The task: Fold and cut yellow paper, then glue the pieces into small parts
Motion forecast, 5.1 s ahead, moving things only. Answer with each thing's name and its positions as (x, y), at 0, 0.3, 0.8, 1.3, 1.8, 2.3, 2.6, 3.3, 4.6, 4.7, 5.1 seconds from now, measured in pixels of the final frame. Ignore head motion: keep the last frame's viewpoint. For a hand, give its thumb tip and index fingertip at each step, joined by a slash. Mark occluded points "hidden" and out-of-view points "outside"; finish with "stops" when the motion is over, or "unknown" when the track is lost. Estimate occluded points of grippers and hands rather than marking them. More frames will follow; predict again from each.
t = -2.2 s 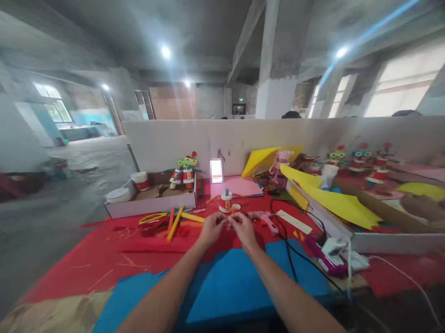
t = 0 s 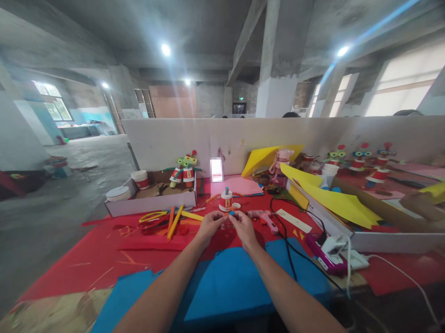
pink hot glue gun: (264, 216) (264, 216) (264, 216) (264, 216) (264, 217) (268, 211) (270, 207) (247, 221) stops
right hand: (229, 215)/(229, 215) (229, 217)/(228, 218) (228, 216)/(228, 219) (228, 216)/(229, 220) (267, 217)/(270, 219) unknown

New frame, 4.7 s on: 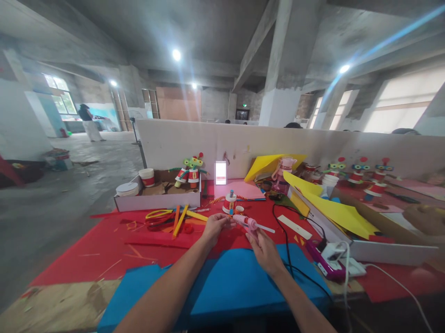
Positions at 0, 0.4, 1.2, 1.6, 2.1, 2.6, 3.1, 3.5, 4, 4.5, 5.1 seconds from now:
pink hot glue gun: (249, 223) (250, 222) (263, 222) (267, 223) stops
left hand: (232, 217)/(230, 218) (233, 217)/(231, 219) (232, 216)/(230, 217) (231, 216)/(229, 217) (234, 217)/(231, 219) (233, 217)/(231, 216) (234, 219)/(232, 219) (234, 220)/(234, 219) (234, 222)/(239, 218) (236, 218)/(236, 218) (235, 218)/(232, 220)
right hand: (248, 234)/(245, 225) (250, 233)/(247, 225) (263, 220)/(268, 222) (231, 216)/(232, 211) (233, 217)/(234, 212) (233, 218)/(233, 216) (235, 220)/(234, 217) (237, 221)/(236, 218) (239, 221)/(238, 218) (236, 218)/(236, 216) (234, 218)/(234, 218)

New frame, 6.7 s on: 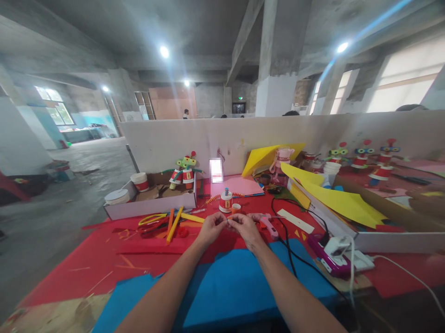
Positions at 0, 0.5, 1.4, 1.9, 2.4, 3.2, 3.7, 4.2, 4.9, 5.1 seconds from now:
small blue and yellow paper piece: (227, 220) (227, 221) (232, 217) (231, 218) (234, 213) (244, 205) stops
yellow-handled scissors: (160, 218) (160, 218) (159, 217) (163, 210) (168, 180) (224, 216) stops
left hand: (229, 222)/(225, 226) (228, 222)/(226, 226) (155, 223)/(161, 218) (155, 215)/(167, 204) (162, 197)/(158, 181) (214, 226)/(221, 215) stops
right hand: (227, 220)/(228, 220) (229, 221)/(231, 219) (233, 215)/(234, 213) (231, 217)/(233, 215) (236, 213)/(237, 209) (247, 204)/(249, 203) (242, 206)/(245, 204) stops

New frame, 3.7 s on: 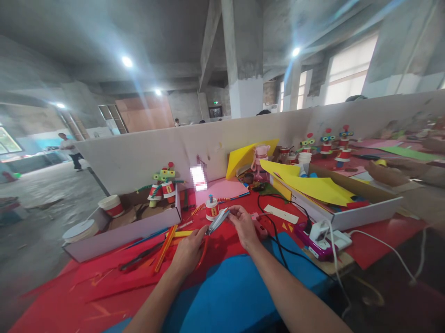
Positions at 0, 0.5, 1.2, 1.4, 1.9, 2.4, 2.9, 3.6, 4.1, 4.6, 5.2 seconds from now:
yellow-handled scissors: (210, 229) (210, 230) (209, 230) (209, 231) (200, 224) (203, 227) (203, 227) (200, 227) (199, 227) (199, 225) (203, 230)
left hand: (199, 242)/(207, 227) (199, 243)/(208, 227) (199, 243)/(208, 227) (199, 243)/(208, 228) (192, 237)/(199, 221) (195, 239)/(203, 225) (196, 239)/(202, 224) (194, 238)/(200, 224) (193, 238)/(199, 222) (193, 239)/(200, 223) (194, 241)/(204, 226)

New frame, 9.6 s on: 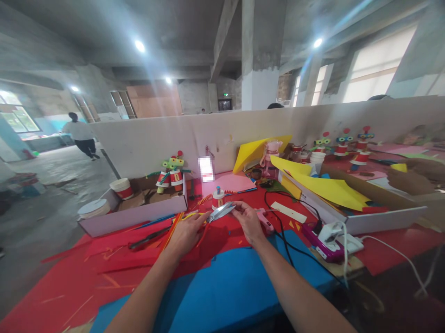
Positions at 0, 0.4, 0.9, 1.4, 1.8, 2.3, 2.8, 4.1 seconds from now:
yellow-handled scissors: (210, 217) (210, 218) (210, 218) (211, 218) (211, 219) (202, 214) (204, 213) (197, 216)
left hand: (199, 227)/(211, 213) (200, 228)/(212, 214) (200, 227)/(212, 213) (199, 227)/(212, 214) (198, 228)/(211, 215) (193, 222)/(202, 210) (197, 222)/(204, 208) (186, 225)/(197, 212)

